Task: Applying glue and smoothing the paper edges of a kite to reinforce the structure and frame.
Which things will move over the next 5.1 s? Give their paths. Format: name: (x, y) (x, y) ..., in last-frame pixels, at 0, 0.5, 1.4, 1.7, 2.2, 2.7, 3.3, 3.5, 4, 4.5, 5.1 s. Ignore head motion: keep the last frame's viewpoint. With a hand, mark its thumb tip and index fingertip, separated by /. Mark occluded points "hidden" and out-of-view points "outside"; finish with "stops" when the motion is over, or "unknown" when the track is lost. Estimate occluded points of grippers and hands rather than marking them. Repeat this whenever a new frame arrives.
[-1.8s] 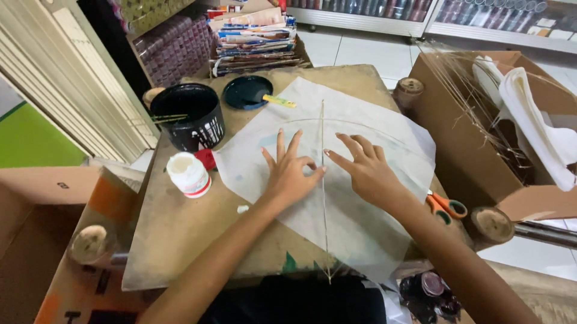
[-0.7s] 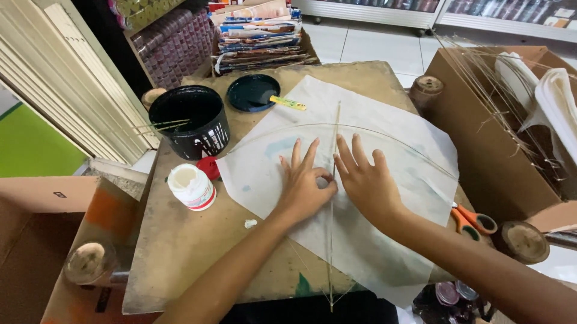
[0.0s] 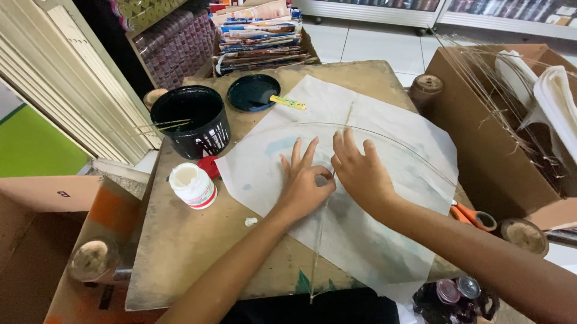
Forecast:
white glue jar with red label: (193, 186) (193, 186) (193, 186) (193, 186) (193, 186) (193, 186) (193, 186) (193, 186) (193, 186) (196, 183) (222, 191)
left hand: (332, 183)/(331, 183) (332, 182)/(331, 180) (332, 180)/(332, 179) (330, 180)/(331, 179) (330, 177)/(330, 177) (338, 170)/(333, 170) (317, 134)/(316, 126) (282, 129)/(284, 119) (161, 161)/(165, 152) (169, 169)/(186, 160) (202, 181)/(222, 176)
right hand: (353, 165)/(343, 157) (361, 166)/(348, 155) (370, 156)/(346, 145) (360, 166)/(336, 165) (369, 162)/(342, 158) (387, 144)/(363, 120) (366, 144)/(351, 114) (331, 145)/(318, 111) (216, 193)/(202, 163) (213, 205)/(194, 175) (245, 217)/(231, 201)

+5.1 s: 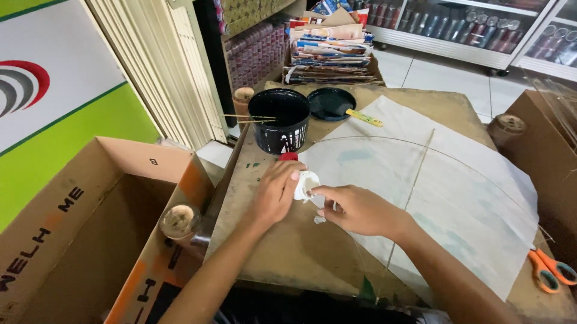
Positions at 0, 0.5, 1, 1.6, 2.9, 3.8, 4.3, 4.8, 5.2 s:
white glue jar with red label: (302, 184) (307, 189) (305, 187) (301, 184) (276, 177) stops
left hand: (292, 171)/(307, 171) (301, 177)/(309, 172) (298, 175)/(306, 171) (292, 171)/(301, 167) (241, 156)/(248, 145) (411, 188)/(402, 183) (426, 193)/(411, 195) (413, 196)/(407, 199) (409, 197)/(406, 198)
right hand: (324, 211)/(311, 195) (325, 212)/(312, 201) (326, 208)/(312, 197) (325, 204)/(311, 192) (338, 184)/(329, 162) (451, 182)/(441, 164) (439, 185)/(425, 168) (436, 190)/(417, 177) (454, 170)/(436, 155)

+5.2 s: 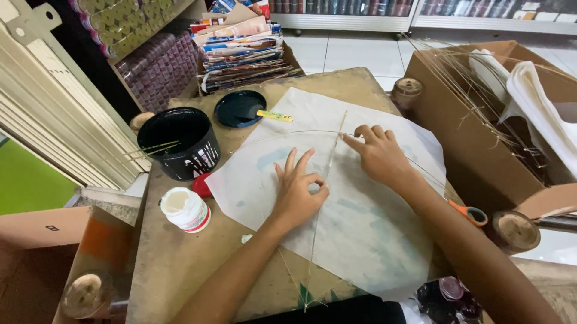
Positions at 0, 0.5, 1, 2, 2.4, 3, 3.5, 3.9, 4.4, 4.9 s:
right hand: (364, 148)/(345, 138) (357, 154)/(339, 147) (358, 160)/(336, 158) (367, 145)/(346, 141) (365, 147)/(343, 140) (364, 164)/(334, 158) (357, 160)/(333, 153) (366, 151)/(341, 139) (372, 151)/(351, 137) (369, 152)/(344, 142)

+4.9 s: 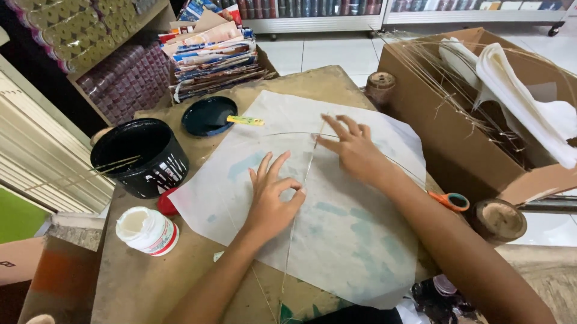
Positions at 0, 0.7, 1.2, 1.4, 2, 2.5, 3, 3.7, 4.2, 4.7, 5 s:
white glue jar with red label: (148, 231) (148, 231) (148, 231) (148, 231) (148, 231) (162, 224) (192, 223) (194, 221) (190, 226) (181, 219) (150, 231)
left hand: (302, 191)/(303, 193) (307, 182)/(301, 190) (275, 162)/(269, 160) (237, 160)/(233, 155) (97, 242)/(105, 211) (130, 226)/(151, 202) (172, 218)/(178, 197) (185, 215)/(178, 196) (178, 217)/(174, 199) (152, 215)/(156, 197) (48, 241)/(66, 215)
right hand: (344, 150)/(317, 141) (343, 142)/(323, 122) (319, 143)/(299, 125) (279, 161)/(255, 141) (157, 251)/(130, 233) (183, 244)/(159, 228) (214, 252)/(203, 240) (227, 251)/(201, 234) (211, 267)/(196, 249) (193, 255)/(182, 228) (188, 257)/(172, 224)

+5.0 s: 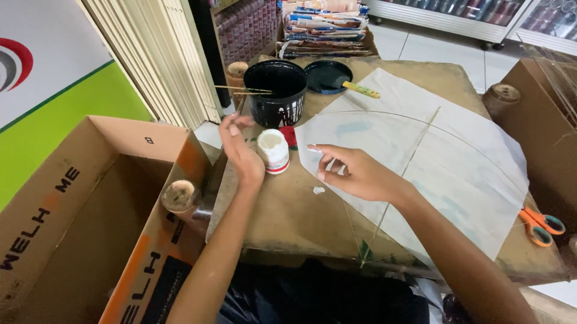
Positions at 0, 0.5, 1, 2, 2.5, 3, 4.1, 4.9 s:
bamboo kite frame: (413, 157) (413, 157) (406, 156) (411, 182) (415, 183) stops
left hand: (227, 129)/(238, 116) (378, 128)/(377, 110) (398, 121)/(402, 114) (404, 137)/(400, 140) (405, 136)/(397, 138) (403, 133)/(394, 135) (411, 134)/(402, 136) (405, 131)/(397, 134)
right hand: (321, 176)/(310, 149) (408, 159)/(409, 127) (454, 143)/(455, 111) (427, 156)/(423, 133) (429, 127)/(414, 126) (437, 140)/(426, 123) (432, 136)/(418, 132) (437, 152)/(419, 141)

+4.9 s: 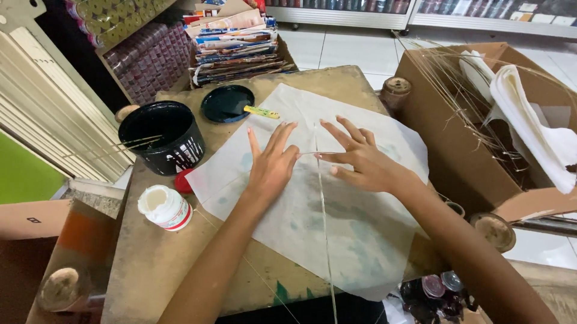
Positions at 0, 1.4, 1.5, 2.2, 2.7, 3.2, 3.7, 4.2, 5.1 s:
bamboo kite frame: (323, 198) (319, 188) (317, 189) (325, 180) (329, 145) (330, 76) (297, 91) (249, 100) (325, 43)
left hand: (300, 152)/(294, 156) (287, 144)/(283, 144) (287, 142)/(283, 141) (284, 128)/(278, 105) (281, 131)/(281, 107) (291, 116)/(281, 81) (250, 85)/(248, 26) (246, 132)/(232, 84) (202, 118)/(216, 90)
right hand: (328, 170)/(316, 159) (327, 196)/(321, 178) (328, 216)/(325, 168) (333, 216)/(344, 159) (335, 189)/(361, 138) (351, 144)/(371, 97) (325, 167)/(337, 128) (328, 183)/(325, 138) (298, 295)/(280, 245)

